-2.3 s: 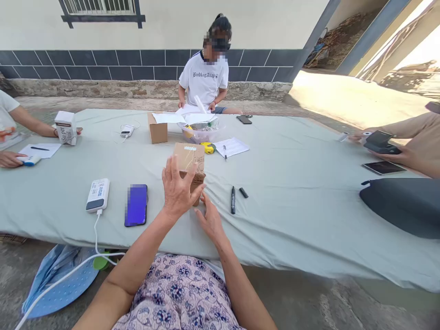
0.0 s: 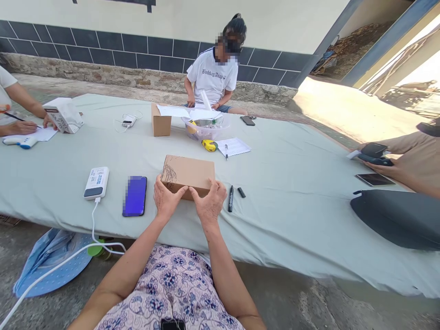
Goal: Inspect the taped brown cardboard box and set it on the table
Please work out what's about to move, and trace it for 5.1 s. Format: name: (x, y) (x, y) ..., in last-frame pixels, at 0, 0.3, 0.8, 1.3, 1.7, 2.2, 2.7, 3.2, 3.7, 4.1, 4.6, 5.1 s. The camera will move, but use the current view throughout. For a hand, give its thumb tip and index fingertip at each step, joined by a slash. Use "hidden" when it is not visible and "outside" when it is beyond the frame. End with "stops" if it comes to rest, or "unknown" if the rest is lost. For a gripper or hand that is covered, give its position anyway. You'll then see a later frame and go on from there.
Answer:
taped brown cardboard box with scribbles: (188, 177) (188, 178) (187, 175) (197, 177) (196, 177) (196, 176) (201, 180) (197, 189) (190, 190) (179, 184) (175, 180) (195, 182)
left hand: (185, 187)/(160, 174) (183, 187)/(160, 175) (167, 177)/(160, 176) (164, 177)/(164, 179) (164, 179)/(164, 180) (193, 208)/(171, 172) (186, 203)/(173, 171) (179, 203)/(173, 171) (167, 181)/(173, 171) (153, 173)/(164, 166) (143, 172)/(154, 170) (171, 180)/(172, 175)
right hand: (191, 186)/(208, 178) (201, 188)/(210, 182) (215, 189)/(215, 179) (219, 195)/(215, 188) (208, 194)/(202, 189) (198, 199)/(190, 195) (194, 202)/(217, 183) (224, 196)/(225, 186) (212, 197)/(215, 184) (202, 200)/(202, 188) (208, 198)/(207, 189) (232, 193)/(222, 188)

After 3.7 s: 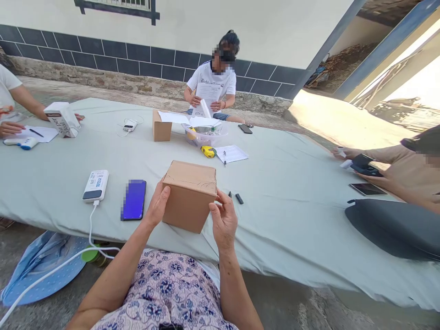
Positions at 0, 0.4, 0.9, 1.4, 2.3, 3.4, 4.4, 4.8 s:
taped brown cardboard box with scribbles: (190, 194) (179, 189) (175, 184) (194, 187) (193, 186) (210, 191) (219, 194) (217, 193)
left hand: (167, 185)/(173, 176) (154, 177)/(165, 171) (143, 175)/(154, 174) (171, 184)/(172, 179) (176, 188)/(172, 173) (197, 220)/(197, 188) (196, 220)/(187, 184) (191, 222)/(185, 185)
right hand: (211, 202)/(214, 190) (201, 205)/(201, 193) (207, 204)/(206, 194) (231, 199)/(221, 194) (207, 206)/(197, 210) (207, 203)/(237, 184) (249, 205)/(250, 201) (243, 204)/(245, 199)

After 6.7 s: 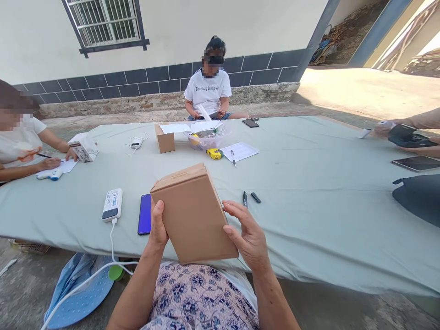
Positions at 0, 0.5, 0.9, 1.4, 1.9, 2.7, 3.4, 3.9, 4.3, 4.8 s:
taped brown cardboard box with scribbles: (194, 214) (189, 209) (197, 201) (195, 195) (199, 207) (213, 221) (215, 197) (212, 194) (213, 198) (207, 205)
left hand: (158, 199)/(159, 184) (153, 193)/(168, 188) (164, 193)/(165, 190) (164, 192)/(165, 193) (168, 193)/(178, 193) unknown
right hand: (224, 223)/(222, 205) (228, 218)/(219, 207) (232, 210)/(235, 197) (206, 235)/(237, 192) (237, 211)/(235, 204) (253, 218)/(241, 204) (237, 197)/(244, 179) (208, 225)/(246, 182) (219, 210)/(247, 182) (241, 200)/(234, 195)

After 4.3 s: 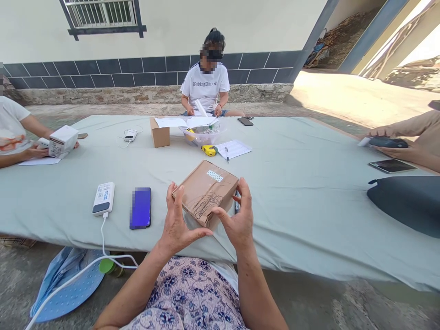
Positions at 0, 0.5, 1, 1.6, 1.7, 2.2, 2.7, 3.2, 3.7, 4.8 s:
taped brown cardboard box with scribbles: (206, 193) (200, 200) (196, 193) (191, 189) (191, 189) (198, 198) (202, 210) (204, 205) (198, 197) (201, 207)
left hand: (212, 234)/(182, 186) (177, 203)/(168, 184) (162, 191)/(162, 186) (159, 190)/(161, 190) (159, 190)/(162, 191) (160, 191)/(171, 196) (162, 191)/(179, 194) (164, 189)/(173, 190) (161, 193)/(169, 196) (165, 194)/(174, 198)
right hand: (212, 205)/(240, 178) (233, 196)/(227, 191) (221, 203)/(233, 184) (204, 219)/(218, 186) (206, 217)/(220, 186) (214, 214)/(231, 185) (241, 205)/(229, 199) (244, 200)/(235, 199) (226, 209)/(238, 188) (233, 205)/(231, 193)

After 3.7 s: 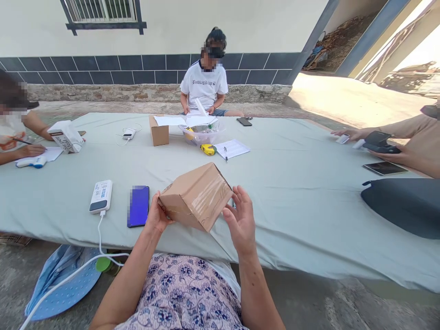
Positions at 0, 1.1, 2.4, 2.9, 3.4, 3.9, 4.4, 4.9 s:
taped brown cardboard box with scribbles: (197, 196) (199, 206) (194, 188) (198, 192) (195, 181) (191, 183) (197, 191) (203, 191)
left hand: (159, 191)/(167, 195) (164, 193)/(173, 197) (167, 190)/(164, 185) (169, 193)/(167, 185) (168, 189)/(164, 178) (170, 197)/(171, 177) (175, 206)/(177, 181) (179, 210)/(182, 182)
right hand: (224, 208)/(236, 187) (231, 204)/(229, 192) (220, 200)/(223, 180) (233, 186)/(230, 186) (229, 190)/(230, 187) (213, 206)/(214, 200) (216, 204)/(217, 196) unknown

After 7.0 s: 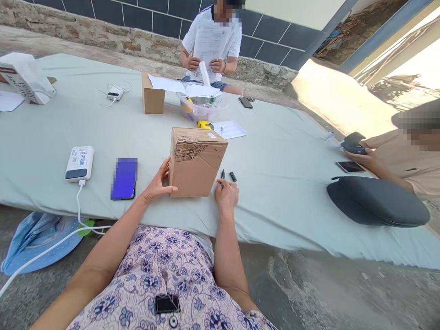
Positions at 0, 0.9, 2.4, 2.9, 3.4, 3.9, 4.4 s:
taped brown cardboard box with scribbles: (195, 162) (194, 163) (192, 161) (188, 160) (190, 164) (183, 159) (191, 163)
black marker pen: (222, 177) (231, 185) (237, 177) (224, 169) (222, 172) (224, 176) (224, 176)
left hand: (178, 190)/(170, 156) (178, 188)/(171, 155) (176, 184)/(167, 153) (173, 182)/(168, 154) (167, 176)/(170, 157) (156, 166)/(167, 160) (152, 174)/(150, 167)
right hand: (220, 186)/(216, 182) (221, 191)/(221, 182) (235, 181)/(232, 174) (218, 174)/(219, 168) (219, 173)/(219, 166) (191, 192)/(205, 164) (191, 198)/(213, 169)

